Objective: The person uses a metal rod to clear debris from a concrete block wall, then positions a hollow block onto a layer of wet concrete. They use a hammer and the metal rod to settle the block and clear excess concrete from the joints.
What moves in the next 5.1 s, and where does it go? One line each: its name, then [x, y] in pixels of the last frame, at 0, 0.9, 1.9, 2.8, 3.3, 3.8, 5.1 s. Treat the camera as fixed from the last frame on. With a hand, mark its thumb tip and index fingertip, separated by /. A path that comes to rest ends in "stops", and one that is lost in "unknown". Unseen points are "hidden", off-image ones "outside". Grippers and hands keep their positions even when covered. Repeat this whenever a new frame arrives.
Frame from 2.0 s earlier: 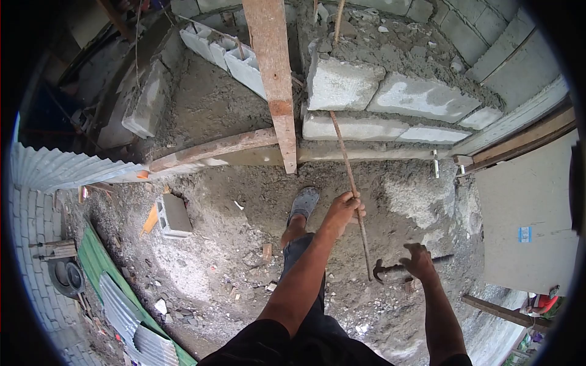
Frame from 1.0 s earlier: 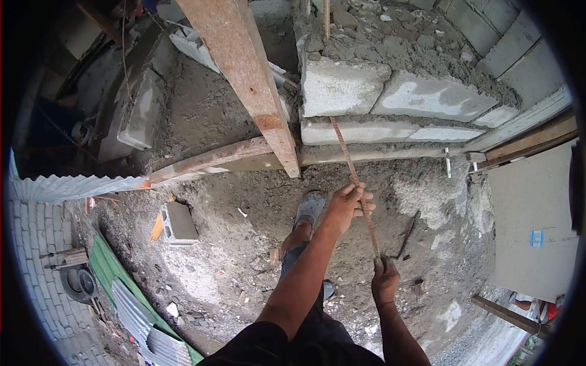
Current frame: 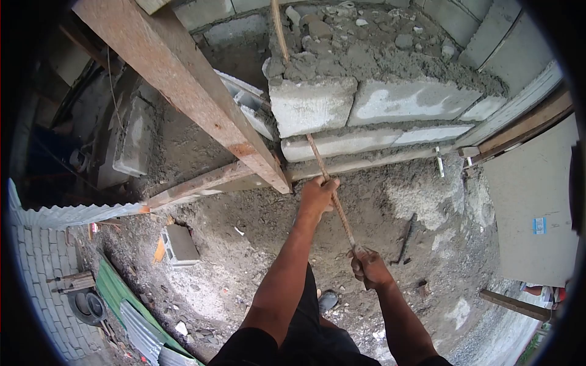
short rusty metal rod: [336, 201] [341, 276] stops
grey hollow concrete block: [168, 70] [168, 70] [168, 70] [168, 70] [168, 70] [168, 70] [171, 59]
left hand: [338, 181]/[334, 186] [319, 91]/[268, 62] [311, 93]/[267, 63] [325, 187]/[286, 153] [219, 327]/[211, 321] [179, 220]/[179, 208] [186, 56]/[190, 66]
right hand: [357, 249]/[350, 257] [406, 250]/[414, 235] [326, 61]/[344, 46] [406, 77]/[406, 72] [394, 184]/[386, 181] outside outside/[215, 22]

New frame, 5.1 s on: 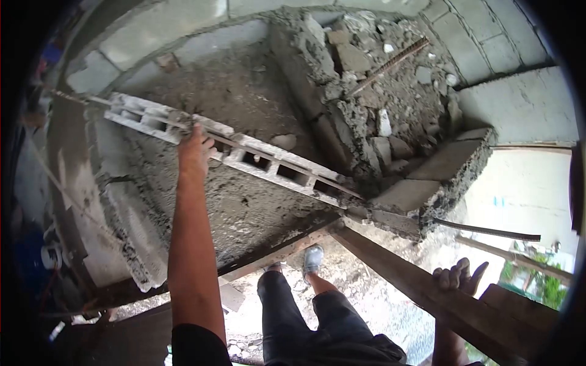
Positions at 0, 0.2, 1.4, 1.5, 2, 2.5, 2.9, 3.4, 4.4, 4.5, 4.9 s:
grey hollow concrete block: [146, 117] [149, 115] [148, 113] [148, 111] [125, 109] [132, 109] [142, 112] [135, 109] [127, 111] [127, 111] [120, 106]
left hand: [197, 125]/[199, 132] [201, 122]/[205, 124] [171, 119]/[188, 122] [171, 117]/[188, 120] [152, 114]/[167, 112] [159, 117]/[178, 117] [165, 119]/[176, 118] [166, 118]/[179, 112] [157, 113]/[172, 117] [154, 110]/[168, 115] [147, 109]/[160, 110]
right hand: [485, 265]/[460, 268] [484, 265]/[459, 264] [486, 263]/[459, 267] [485, 261]/[459, 268] [484, 265]/[462, 261] [479, 266]/[462, 265] [485, 263]/[459, 267] [483, 263]/[462, 267] [483, 264]/[462, 271] [481, 263]/[462, 271] [473, 258]/[455, 261]

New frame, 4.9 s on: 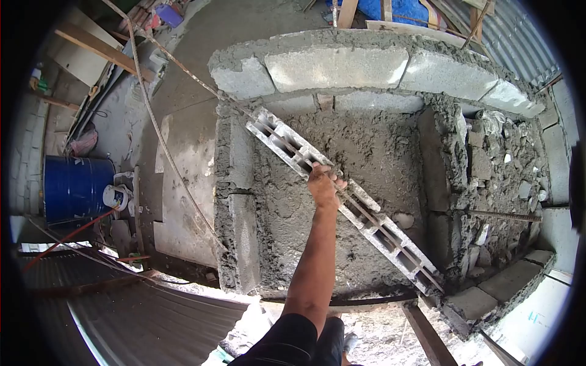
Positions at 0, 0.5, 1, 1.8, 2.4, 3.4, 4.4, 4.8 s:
left hand: [317, 163]/[329, 169] [275, 133]/[282, 131] [283, 131]/[282, 136] [311, 159]/[308, 164] [313, 156]/[296, 162] [359, 155]/[339, 137] [484, 338]/[496, 284] unknown
right hand: [486, 365]/[476, 363] [488, 359]/[479, 355] [488, 362]/[478, 355] outside [491, 365]/[480, 359] outside/[479, 364] outside outside

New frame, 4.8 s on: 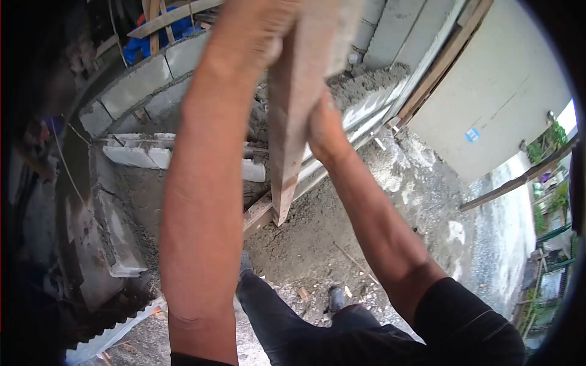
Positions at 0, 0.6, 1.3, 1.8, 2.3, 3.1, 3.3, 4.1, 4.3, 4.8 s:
dark claw hammer: hidden [384, 209] [384, 209] [384, 209] [384, 209] [384, 209] [384, 209] [381, 222] [380, 239] [388, 266]
right hand: [317, 82]/[300, 78] [374, 296]/[372, 298] [361, 261]/[362, 256] [378, 235]/[378, 235] [314, 177]/[307, 168] [334, 190]/[334, 190] [374, 216]/[376, 214] [383, 231]/[384, 230] [379, 249]/[378, 251] [389, 281]/[393, 283]

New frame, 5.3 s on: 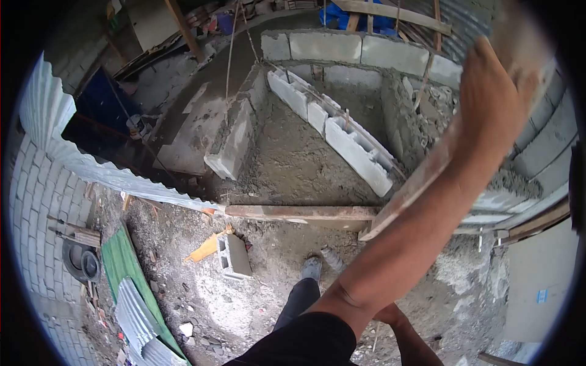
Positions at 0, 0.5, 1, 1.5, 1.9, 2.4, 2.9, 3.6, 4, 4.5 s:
dark claw hammer: [381, 293] [317, 178] [334, 106] [258, 75] [270, 74] [318, 54] [289, 44] [275, 58] stops
left hand: [526, 79]/[485, 45] [525, 84]/[480, 39] [287, 108]/[280, 115] [227, 86]/[248, 93] [257, 67]/[252, 73] [268, 46]/[259, 57] [279, 64]/[276, 69] [282, 69]/[281, 67] stops
right hand: [367, 304]/[362, 294] [333, 201]/[343, 207] [310, 111]/[315, 115] [230, 72]/[228, 67] [262, 57]/[262, 82] [307, 44]/[312, 48] [289, 41]/[291, 40] [277, 55]/[280, 54] stops

